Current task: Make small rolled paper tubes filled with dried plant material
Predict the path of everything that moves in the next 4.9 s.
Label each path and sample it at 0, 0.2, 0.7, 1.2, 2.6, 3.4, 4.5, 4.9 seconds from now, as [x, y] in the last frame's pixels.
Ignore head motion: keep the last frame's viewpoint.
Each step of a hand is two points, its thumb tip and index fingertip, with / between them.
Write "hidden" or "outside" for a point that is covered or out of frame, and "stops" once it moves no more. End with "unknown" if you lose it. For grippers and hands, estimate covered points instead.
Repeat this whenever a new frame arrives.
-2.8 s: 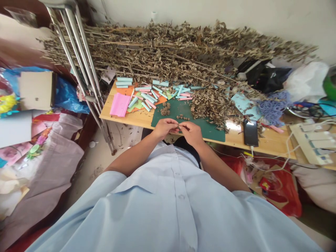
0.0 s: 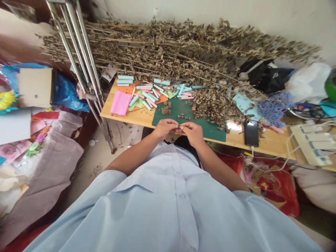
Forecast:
small dried leaf pellet: [179, 126] [180, 126] [200, 128] [197, 129] [179, 126] stops
left hand: [180, 126]/[178, 125] [180, 126]/[178, 125] [174, 124]/[173, 123] [176, 123]/[174, 122] [181, 126]/[178, 125] [180, 125]/[182, 129] [180, 128]/[177, 133] [180, 126]/[179, 133]
right hand: [180, 126]/[180, 126] [181, 126]/[182, 125] [200, 128]/[199, 127] [198, 129]/[195, 128] [181, 128]/[178, 125] [181, 128]/[178, 129] [179, 131]/[175, 126] [180, 131]/[175, 128]

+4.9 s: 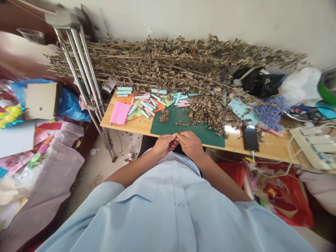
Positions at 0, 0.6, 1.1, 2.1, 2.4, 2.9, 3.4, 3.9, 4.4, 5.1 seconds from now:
small dried leaf pellet: [176, 135] [179, 138] [191, 129] [194, 125] [195, 124] [182, 130] [168, 131] [168, 132] [177, 127] [185, 123]
left hand: [178, 134]/[177, 141] [180, 138]/[176, 144] [176, 135]/[176, 138] [170, 128]/[170, 130] [171, 127]/[171, 129] [169, 119]/[181, 124] [165, 116]/[183, 119] [165, 117]/[182, 121] [166, 119]/[182, 124] [168, 126]/[169, 127]
right hand: [178, 139]/[174, 136] [181, 137]/[178, 140] [192, 129]/[190, 129] [194, 127]/[196, 124] [195, 125]/[196, 123] [182, 130]/[181, 130] [172, 137]/[166, 131] [174, 136]/[167, 133] [172, 139]/[166, 136] [187, 123]/[182, 117]

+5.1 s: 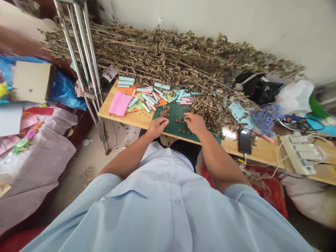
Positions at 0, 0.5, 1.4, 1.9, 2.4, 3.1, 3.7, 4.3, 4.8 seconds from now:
small dried leaf pellet: [189, 133] [189, 133] [194, 130] [197, 128] stops
right hand: [186, 121]/[183, 115] [195, 128]/[193, 124] [194, 128]/[194, 128] [198, 126]/[198, 125] [195, 128]/[196, 127] [198, 127]/[196, 128] [197, 129]/[197, 127] [196, 128]/[196, 129] [199, 127]/[198, 128]

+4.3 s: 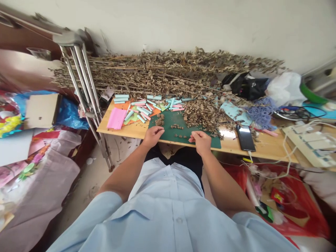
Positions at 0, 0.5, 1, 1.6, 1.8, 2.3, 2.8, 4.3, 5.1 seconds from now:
small dried leaf pellet: [191, 134] [193, 133] [192, 133] [185, 125] [183, 122] [180, 122] [180, 125] [182, 128] [182, 128]
right hand: [192, 131]/[192, 133] [194, 130]/[194, 131] [192, 131]/[194, 132] [185, 124]/[184, 123] [182, 121]/[182, 122] [182, 121]/[178, 121] [178, 121]/[177, 121] [187, 137]/[185, 134] [185, 132]/[185, 129]

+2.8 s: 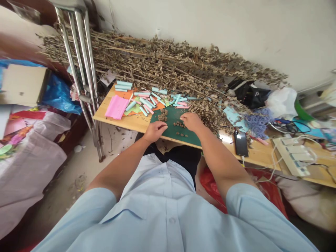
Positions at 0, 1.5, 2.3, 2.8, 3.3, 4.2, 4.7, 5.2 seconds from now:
small dried leaf pellet: [186, 136] [186, 135] [187, 131] [189, 131] stops
right hand: [181, 119]/[179, 119] [188, 136]/[187, 133] [187, 131]/[187, 128] [190, 129]/[190, 129] stops

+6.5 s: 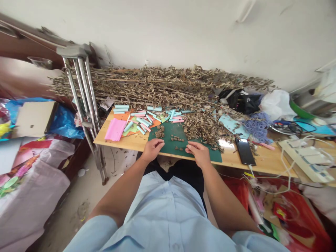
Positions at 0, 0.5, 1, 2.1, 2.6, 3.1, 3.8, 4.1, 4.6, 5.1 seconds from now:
small dried leaf pellet: [187, 145] [189, 145] [190, 144] [193, 141] [193, 143] [194, 141] [191, 143] stops
right hand: [187, 145]/[188, 143] [190, 143]/[189, 143] [190, 143]/[190, 144] [194, 140]/[193, 141] [193, 142]/[193, 143] [195, 142]/[194, 140] [192, 143]/[192, 143] stops

